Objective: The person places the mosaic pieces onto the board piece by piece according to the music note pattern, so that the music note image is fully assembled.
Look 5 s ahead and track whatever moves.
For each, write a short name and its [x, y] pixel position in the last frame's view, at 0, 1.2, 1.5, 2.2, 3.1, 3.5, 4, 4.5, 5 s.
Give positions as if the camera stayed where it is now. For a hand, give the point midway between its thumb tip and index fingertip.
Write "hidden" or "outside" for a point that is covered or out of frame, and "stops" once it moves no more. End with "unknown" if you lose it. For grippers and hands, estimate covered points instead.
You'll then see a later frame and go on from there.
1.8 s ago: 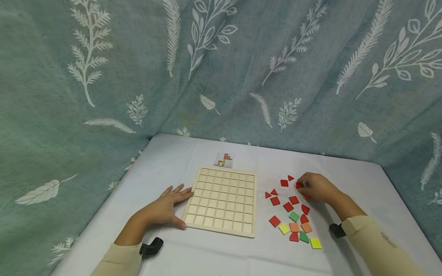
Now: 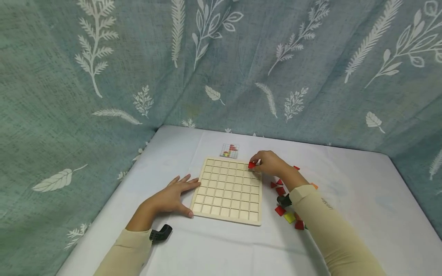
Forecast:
red square tile: [251, 165] [233, 165] stops
right hand: [242, 166] [223, 166] [223, 167] [224, 166] [240, 163] [258, 163] [278, 164] [286, 169] [284, 169]

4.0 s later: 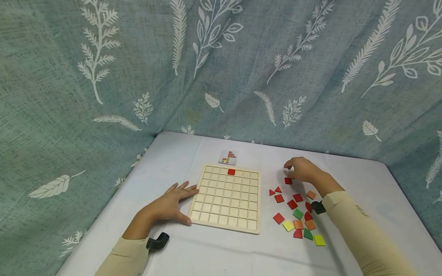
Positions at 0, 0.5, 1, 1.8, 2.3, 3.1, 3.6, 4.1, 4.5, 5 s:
red triangle tile: [295, 176] [295, 176] [292, 175] [283, 171] [272, 169] [251, 170] [243, 172] [239, 173] stops
right hand: [276, 171] [285, 176] [283, 175] [273, 173] [262, 170] [242, 171] [233, 172] [229, 173] stops

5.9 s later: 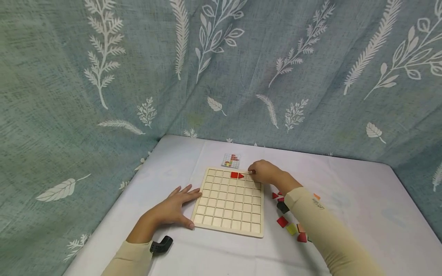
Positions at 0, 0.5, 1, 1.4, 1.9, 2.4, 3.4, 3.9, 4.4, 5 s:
red square tile: [292, 183] [292, 183] [293, 183] [291, 185] [272, 181] [249, 182] [233, 181] stops
right hand: [241, 175] [266, 177] [281, 186] [281, 187] [262, 183] [238, 184] [224, 184] stops

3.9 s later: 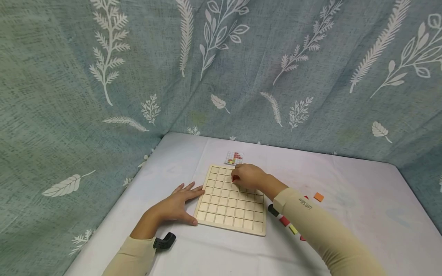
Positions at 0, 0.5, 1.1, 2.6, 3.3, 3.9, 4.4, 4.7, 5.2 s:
red square tile: [307, 197] [307, 197] [307, 197] [307, 197] [304, 200] [302, 196] [290, 187] [276, 183] [257, 181]
right hand: [224, 181] [225, 181] [226, 181] [274, 184] [291, 199] [292, 201] [280, 190] [266, 186] [247, 183]

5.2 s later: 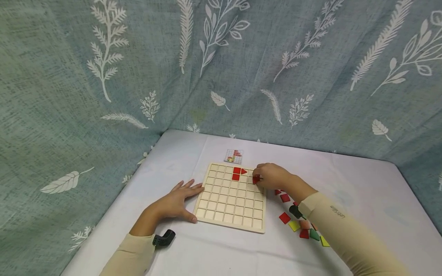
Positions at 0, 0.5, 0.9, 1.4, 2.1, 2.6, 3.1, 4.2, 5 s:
red square tile: [256, 179] [247, 179] [244, 178] stops
right hand: [246, 181] [237, 181] [233, 180] [232, 179] [232, 179] [238, 179] [231, 182] [232, 173] [241, 174]

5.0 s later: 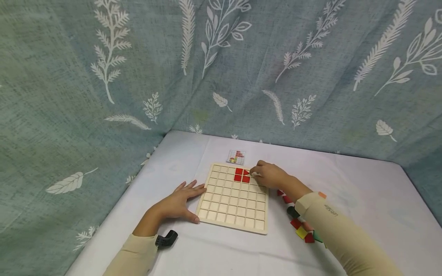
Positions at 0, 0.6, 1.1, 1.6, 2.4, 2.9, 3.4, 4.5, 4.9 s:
red triangle tile: [280, 193] [280, 193] [280, 193] [280, 193] [280, 193] [280, 193] [279, 192] [259, 179] [254, 180]
right hand: [243, 175] [240, 170] [243, 180] [243, 180] [268, 186] [268, 194] [268, 195] [250, 181] [242, 182]

